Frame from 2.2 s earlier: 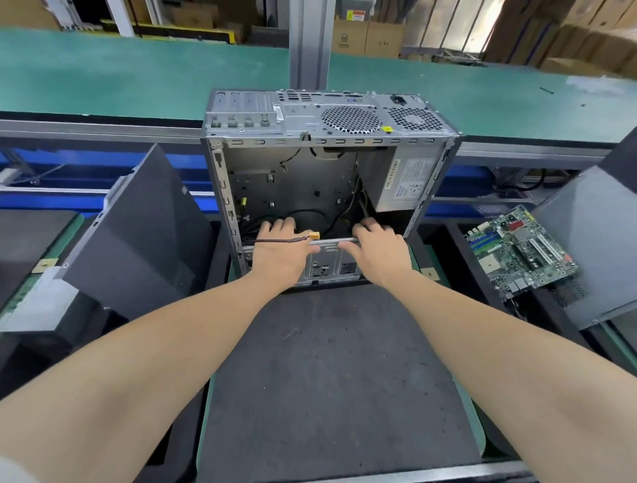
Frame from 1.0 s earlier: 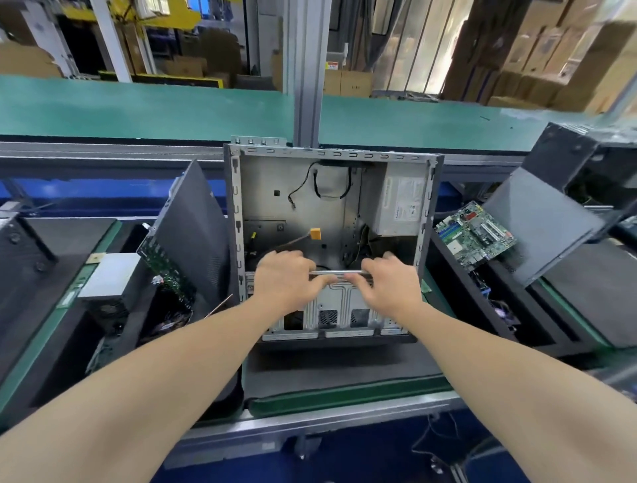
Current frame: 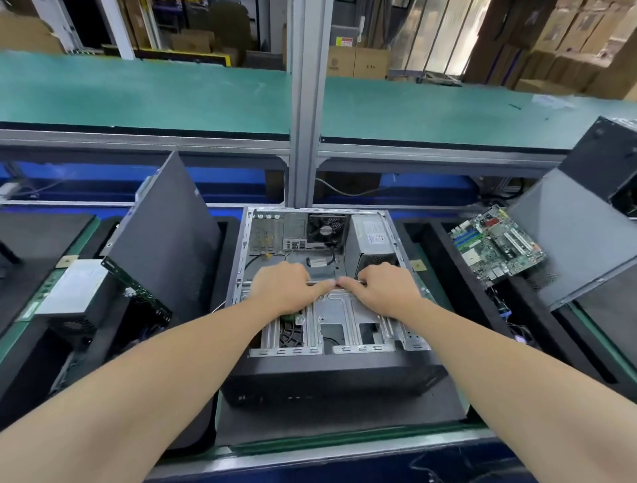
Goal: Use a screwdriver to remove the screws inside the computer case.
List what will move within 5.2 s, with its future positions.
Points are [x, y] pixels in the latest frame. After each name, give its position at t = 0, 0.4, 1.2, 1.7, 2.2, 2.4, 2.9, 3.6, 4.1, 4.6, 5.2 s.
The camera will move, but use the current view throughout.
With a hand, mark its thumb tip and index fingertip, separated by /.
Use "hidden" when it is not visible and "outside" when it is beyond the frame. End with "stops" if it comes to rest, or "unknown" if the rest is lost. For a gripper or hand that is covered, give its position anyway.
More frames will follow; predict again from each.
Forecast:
red-handled screwdriver: [217, 308] [217, 308] [217, 308] [201, 331] [201, 300] [221, 256] [342, 208] [317, 176] [319, 184] [324, 183] [298, 190]
left hand: [339, 281]/[294, 295] [340, 272]/[299, 287] [192, 289]/[203, 289] [166, 355]/[158, 346] [169, 303]/[180, 301] [187, 243]/[195, 229] [278, 225]/[295, 223] [293, 268]/[314, 283] [291, 269]/[311, 282] [312, 285]/[306, 274] [314, 281]/[325, 256]
right hand: [337, 277]/[374, 295] [339, 270]/[371, 283] [199, 280]/[208, 283] [182, 370]/[183, 367] [168, 353]/[173, 349] [185, 290]/[171, 306] [318, 207]/[338, 211] [302, 135]/[319, 127] [308, 143]/[323, 136] [306, 146]/[318, 148] [268, 153]/[286, 150]

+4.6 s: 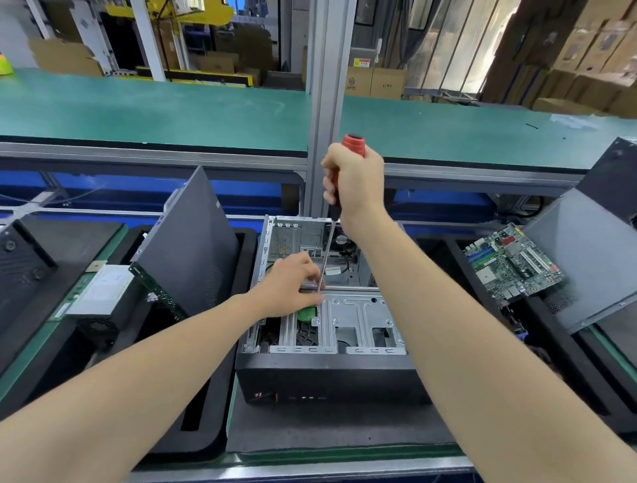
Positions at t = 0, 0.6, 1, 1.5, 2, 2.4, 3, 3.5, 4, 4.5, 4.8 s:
red-handled screwdriver: [339, 199] [323, 200] [329, 194] [318, 191] [336, 189] [335, 190] [327, 192] [328, 190] [322, 186] [316, 187] [314, 188]
left hand: [324, 297]/[320, 286] [327, 293]/[339, 269] [322, 292]/[318, 289] [325, 290]/[336, 267] [323, 291]/[306, 303] [317, 302]/[332, 272] [310, 285]/[309, 293] [328, 273]/[300, 296] [309, 281]/[298, 296] [316, 273]/[316, 275] [328, 274]/[298, 298]
right hand: [323, 166]/[335, 167] [289, 171]/[305, 169] [320, 150]/[325, 166] [297, 172]/[316, 174] [321, 136]/[325, 162] [312, 165]/[340, 171] [316, 144]/[318, 155] [308, 162]/[327, 169] [311, 135]/[311, 160] [298, 159]/[292, 164] [312, 142]/[312, 151]

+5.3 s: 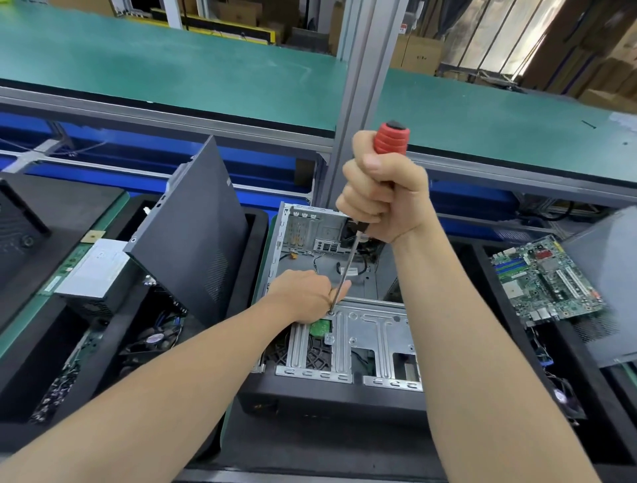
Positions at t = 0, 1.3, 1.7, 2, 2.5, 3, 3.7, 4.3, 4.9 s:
red-handled screwdriver: [369, 204] [360, 198] [373, 198] [378, 199] [365, 194] [357, 193] [363, 195] [385, 206] [385, 204]
left hand: [337, 286]/[330, 291] [360, 305]/[311, 297] [362, 307]/[311, 300] [362, 307]/[312, 301] [360, 307]/[312, 301] [360, 304]/[312, 299] [360, 305]/[310, 300] [357, 295]/[321, 301] [335, 315]/[330, 308]
right hand: [340, 163]/[366, 172] [351, 141]/[363, 147] [351, 127]/[372, 161] [363, 143]/[368, 153] [378, 134]/[366, 154] [378, 128]/[339, 157] [335, 144]/[360, 170] [374, 149]/[378, 171] [361, 163]/[389, 182]

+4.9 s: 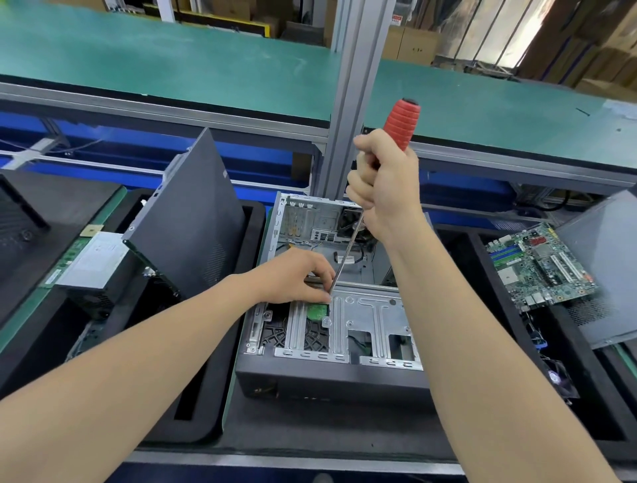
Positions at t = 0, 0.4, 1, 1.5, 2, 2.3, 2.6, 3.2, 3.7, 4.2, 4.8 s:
red-handled screwdriver: [377, 186] [367, 171] [408, 206] [481, 271] [505, 321] [514, 346] [515, 355] [495, 281] [372, 211] [338, 185] [319, 186]
left hand: [331, 299]/[327, 293] [333, 294]/[321, 290] [364, 275]/[360, 273] [474, 316]/[475, 312] [483, 348]/[491, 338] [498, 349]/[499, 343] [491, 344]/[499, 354] [465, 252]/[473, 255] [327, 266]/[333, 268] [268, 282]/[288, 271] [262, 279]/[278, 274]
right hand: [353, 146]/[381, 164] [340, 139]/[375, 150] [349, 170]/[382, 183] [448, 253]/[461, 261] [507, 341]/[509, 348] [504, 365]/[504, 366] [508, 371]/[509, 372] [468, 241]/[475, 248] [359, 171]/[374, 180] [317, 140]/[337, 159] [294, 150]/[316, 167]

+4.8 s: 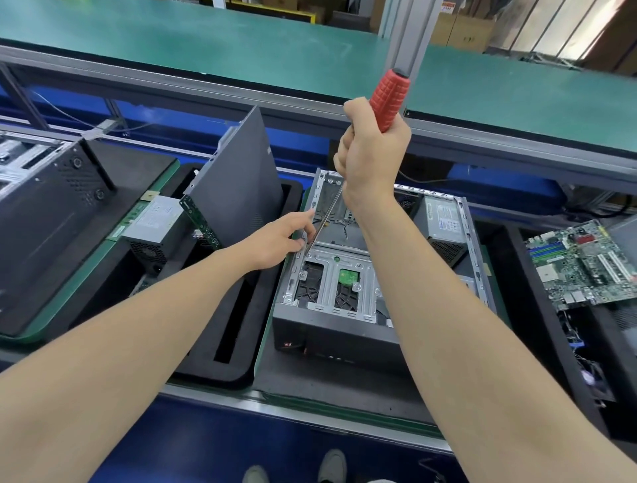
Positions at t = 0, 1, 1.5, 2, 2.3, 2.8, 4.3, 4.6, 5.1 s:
red-handled screwdriver: [363, 151] [352, 149] [343, 146] [345, 143] [336, 143] [350, 141] [309, 136] [324, 138] [316, 135]
left hand: [300, 244]/[314, 240] [300, 241]/[306, 250] [301, 240]/[307, 250] [300, 240]/[306, 250] [299, 242]/[308, 252] [316, 250]/[316, 240] [311, 251]/[308, 249] [311, 249]/[314, 244] [312, 252]/[311, 245]
right hand: [344, 117]/[363, 131] [328, 116]/[348, 129] [318, 117]/[338, 131] [327, 105]/[339, 117] [306, 116]/[338, 128] [331, 84]/[340, 106] [266, 108]/[288, 110] [300, 76]/[309, 105] [282, 123]/[314, 115]

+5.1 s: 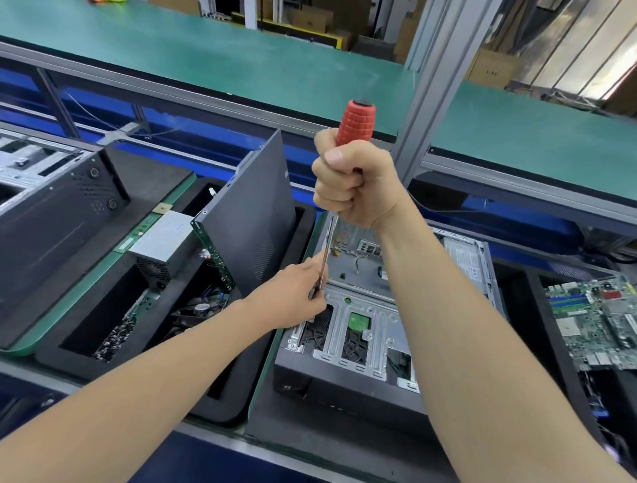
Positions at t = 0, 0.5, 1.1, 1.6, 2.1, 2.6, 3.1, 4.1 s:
red-handled screwdriver: [342, 184] [351, 186] [335, 183] [331, 184] [343, 174] [346, 181] [365, 180] [356, 182]
left hand: [322, 292]/[323, 285] [321, 291]/[325, 269] [319, 291]/[325, 268] [319, 293]/[312, 293] [320, 291]/[319, 278] [320, 292]/[327, 269] [322, 293]/[322, 284] [319, 292]/[320, 280]
right hand: [308, 169]/[341, 163] [336, 115]/[347, 153] [307, 126]/[314, 133] [298, 138]/[332, 151] [327, 109]/[342, 125] [317, 147]/[346, 146] [354, 116]/[367, 142] [332, 127]/[350, 152]

